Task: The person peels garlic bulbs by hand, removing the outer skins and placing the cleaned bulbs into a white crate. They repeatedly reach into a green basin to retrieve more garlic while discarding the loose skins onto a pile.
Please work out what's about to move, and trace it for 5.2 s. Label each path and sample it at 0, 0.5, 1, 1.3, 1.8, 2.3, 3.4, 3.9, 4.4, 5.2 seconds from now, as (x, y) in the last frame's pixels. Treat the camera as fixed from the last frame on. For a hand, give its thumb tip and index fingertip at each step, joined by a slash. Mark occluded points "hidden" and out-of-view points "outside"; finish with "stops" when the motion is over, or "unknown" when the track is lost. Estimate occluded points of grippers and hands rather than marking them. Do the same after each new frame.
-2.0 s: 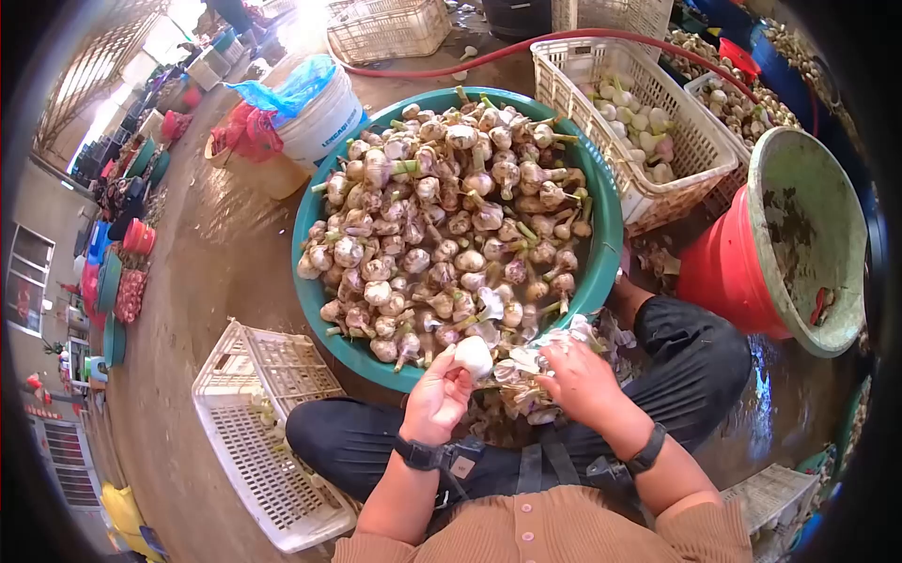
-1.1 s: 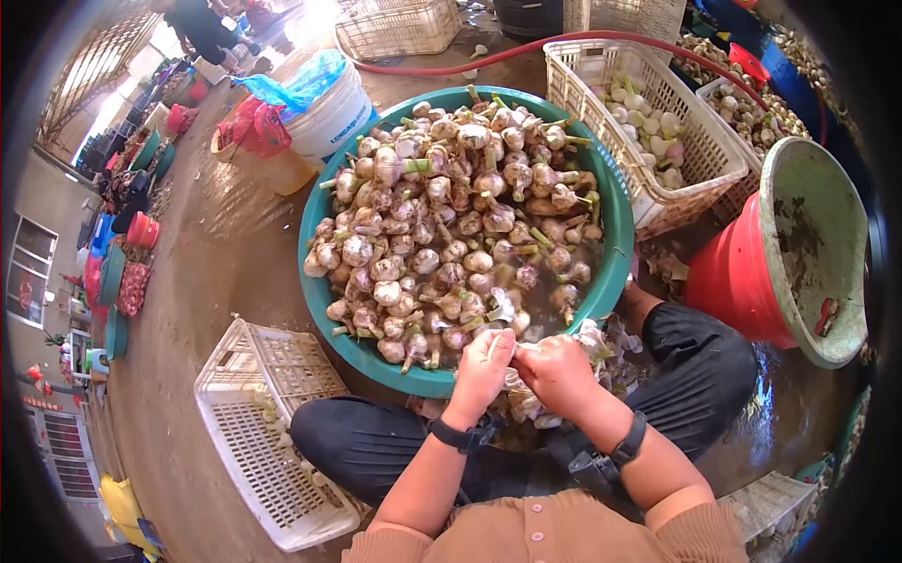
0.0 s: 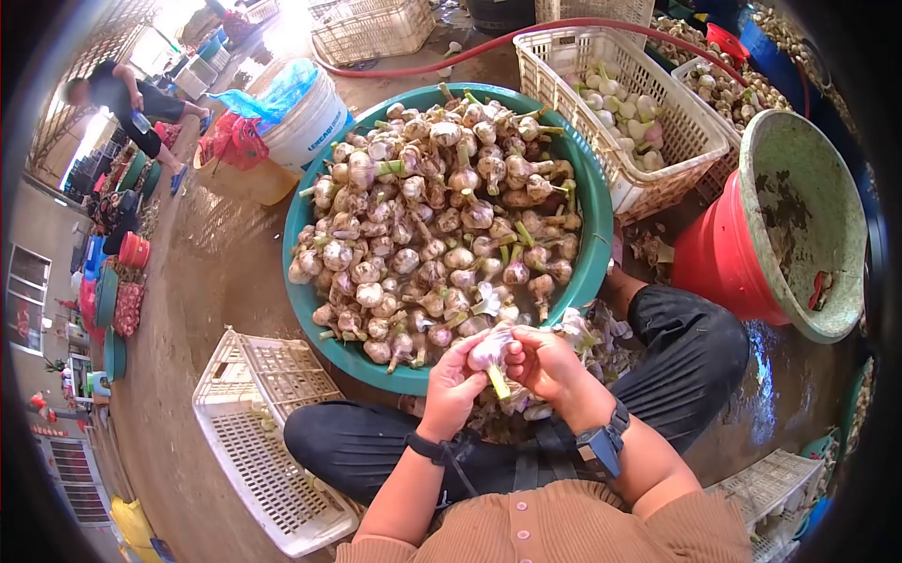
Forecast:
garlic bulb with green stem: (490, 352) (466, 353) (416, 349) (237, 430) hidden hidden hidden hidden hidden hidden
garlic bulb: hidden hidden hidden hidden (481, 335) (481, 336) (493, 341) (447, 346) (478, 344) hidden
left hand: (489, 372)/(485, 336) (468, 369)/(450, 346) (418, 358)/(419, 345) (273, 413)/(288, 397) (479, 322)/(482, 317) (473, 333)/(479, 327) (480, 363)/(493, 343) (421, 338)/(443, 333) (445, 335)/(471, 338) (457, 309)/(472, 322)
right hand: (517, 327)/(508, 330) (482, 358)/(483, 359) (485, 395)/(485, 378) (535, 282)/(537, 251) (494, 356)/(504, 360) (491, 353)/(499, 359) (501, 328)/(489, 337) (523, 370)/(542, 336) (491, 327)/(479, 327) (487, 349)/(496, 346)

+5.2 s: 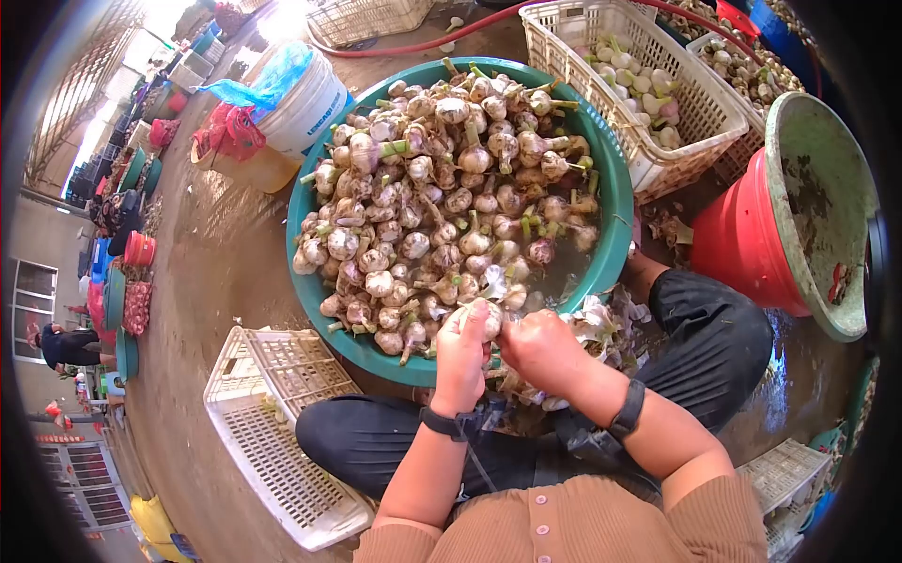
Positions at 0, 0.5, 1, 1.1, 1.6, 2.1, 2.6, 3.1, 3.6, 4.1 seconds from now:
garlic bulb with green stem: (483, 322) (477, 337) (475, 332) (486, 356) (502, 352) (509, 373) (492, 354) (625, 44) hidden hidden
left hand: (473, 303)/(490, 315) (471, 326)/(484, 314) (451, 330)/(457, 317) (444, 335)/(455, 329) (535, 403)/(492, 331) (508, 393)/(503, 339) (489, 377)/(457, 320) (493, 332)/(477, 304) (471, 319)/(479, 330) (493, 363)/(482, 323)
right hand: (505, 344)/(515, 340) (503, 334)/(504, 334) (505, 353)/(499, 356) (522, 387)/(514, 382) (546, 323)/(532, 325) (559, 325)/(550, 338) (567, 359)/(581, 308) (555, 257)/(592, 235) (487, 361)/(495, 361) (495, 344)/(494, 343)

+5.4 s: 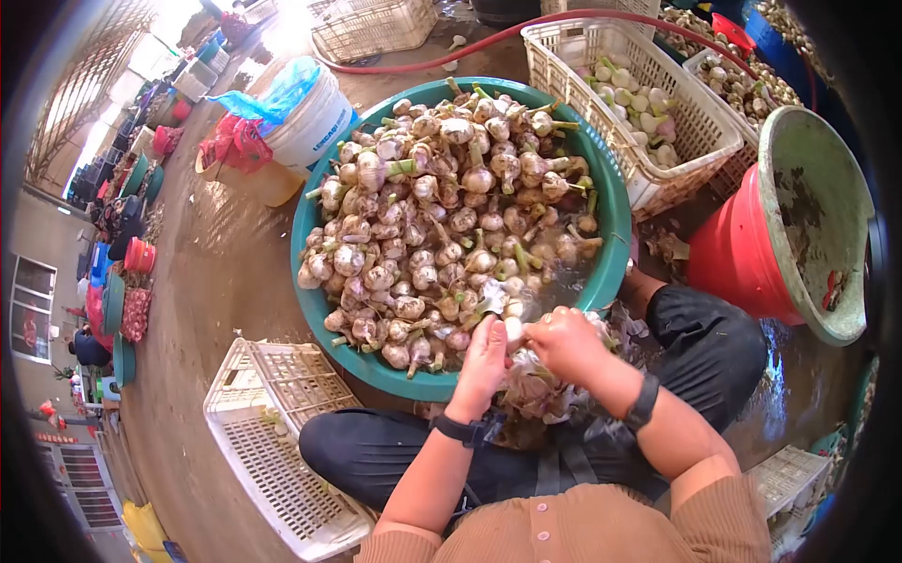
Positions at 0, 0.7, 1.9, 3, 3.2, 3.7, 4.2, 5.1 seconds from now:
large garlic bulb: (510, 332) (507, 358) (504, 357) (506, 372) (485, 358) (488, 373) (494, 371) (481, 365)
left hand: (498, 324)/(502, 322) (501, 338)/(506, 339) (514, 366)/(512, 333) (514, 383)/(508, 343) (508, 380)/(475, 328) (506, 380)/(471, 347) (508, 379)/(485, 351) (482, 367)/(475, 334)
right hand: (533, 343)/(535, 339) (523, 349)/(515, 364) (525, 370)/(517, 367) (533, 365)/(534, 362) (572, 345)/(573, 341) (520, 371)/(526, 369) (525, 378)/(526, 371) (507, 381)/(514, 377)

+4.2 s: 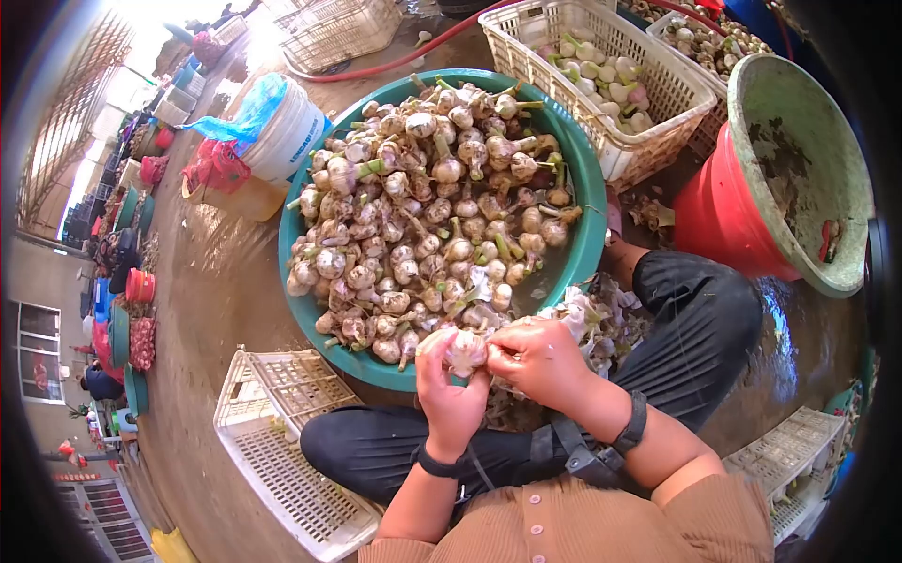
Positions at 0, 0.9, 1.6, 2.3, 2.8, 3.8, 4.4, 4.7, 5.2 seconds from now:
large garlic bulb: (465, 353) (452, 348) (489, 363) (503, 366) (473, 356) (452, 344) (452, 345) (432, 347) (488, 344)
left hand: (483, 361)/(454, 335) (452, 350)/(446, 320) (485, 360)/(491, 335) (496, 387)/(493, 342) (451, 353)/(462, 330) (437, 353)/(428, 332) (435, 356)/(430, 330) (407, 349)/(413, 336) (464, 363)/(434, 333)
right hand: (495, 357)/(497, 350) (479, 363)/(485, 358) (505, 339)/(512, 331) (540, 294)/(535, 301) (496, 348)/(493, 359) (492, 349)/(491, 342) (497, 361)/(494, 351) (502, 393)/(496, 359) (496, 343)/(478, 326)

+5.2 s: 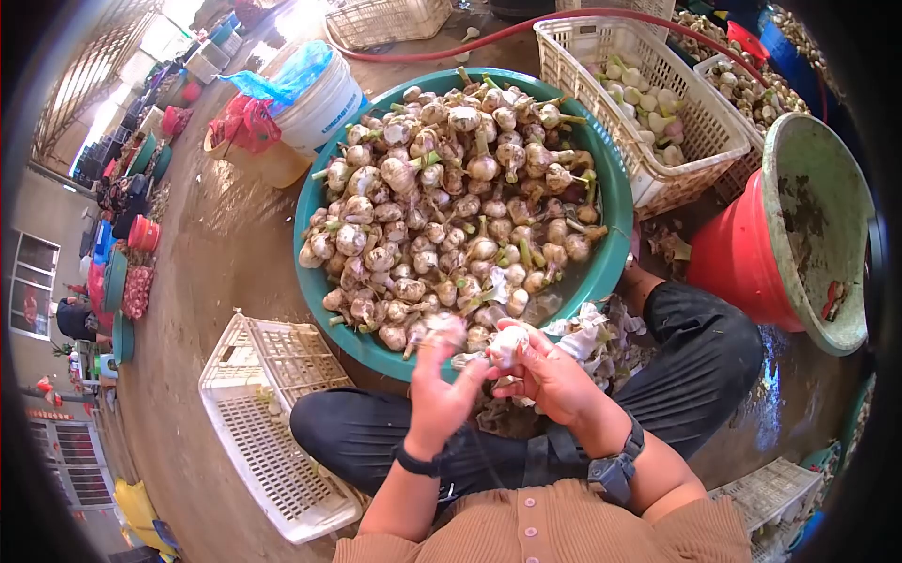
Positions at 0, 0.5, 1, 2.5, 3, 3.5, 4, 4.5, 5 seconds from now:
garlic bulb with green stem: hidden hidden hidden (480, 345) (455, 336) (229, 409) hidden hidden hidden
garlic bulb with green stem: hidden hidden hidden hidden hidden hidden (465, 333) (475, 349) (465, 331)
left hand: (484, 362)/(457, 327) (404, 333)/(420, 341) (259, 430)/(260, 418) (468, 334)/(472, 320) (428, 330)/(442, 324) (264, 407)/(295, 404) (460, 314)/(470, 321) (464, 333)/(480, 319) (443, 329)/(451, 318)
right hand: (519, 346)/(500, 327) (501, 348)/(485, 334) (519, 280)/(528, 266) (492, 336)/(486, 345) (519, 352)/(503, 361) (558, 289)/(572, 282) (486, 348)/(488, 337) (492, 352)/(494, 365) (506, 340)/(491, 343)

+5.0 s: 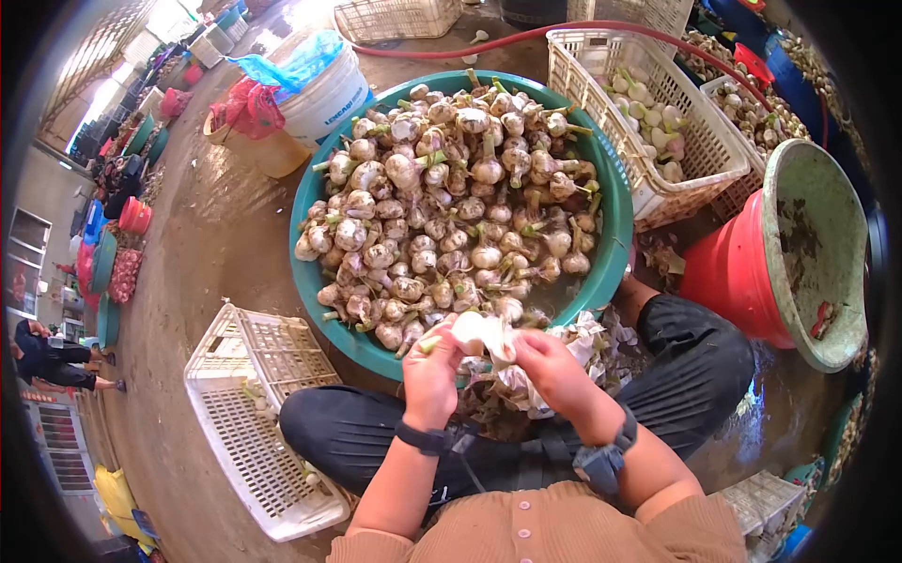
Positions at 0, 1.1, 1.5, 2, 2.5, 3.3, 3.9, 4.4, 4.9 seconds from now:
garlic bulb with green stem: (468, 334) (629, 109) hidden hidden hidden hidden hidden hidden hidden
garlic bulb with green stem: hidden hidden (490, 321) (483, 351) (490, 345) (467, 339) (276, 370) hidden hidden
garlic bulb: hidden hidden hidden hidden hidden hidden hidden (492, 314) (491, 350)
left hand: (446, 331)/(454, 319) (438, 313)/(447, 307) (472, 313)/(487, 298) (469, 329)/(489, 333) (481, 363)/(490, 348) (467, 356)/(448, 344) (267, 396)/(282, 374) (482, 311)/(479, 297) (495, 338)/(505, 343)
right hand: (510, 345)/(495, 347) (528, 241)/(524, 229) (501, 301)/(499, 255) (490, 350)/(492, 363) (499, 333)/(491, 339) (501, 349)/(497, 341) (501, 378)/(493, 370) (504, 296)/(499, 269) (506, 360)/(514, 358)

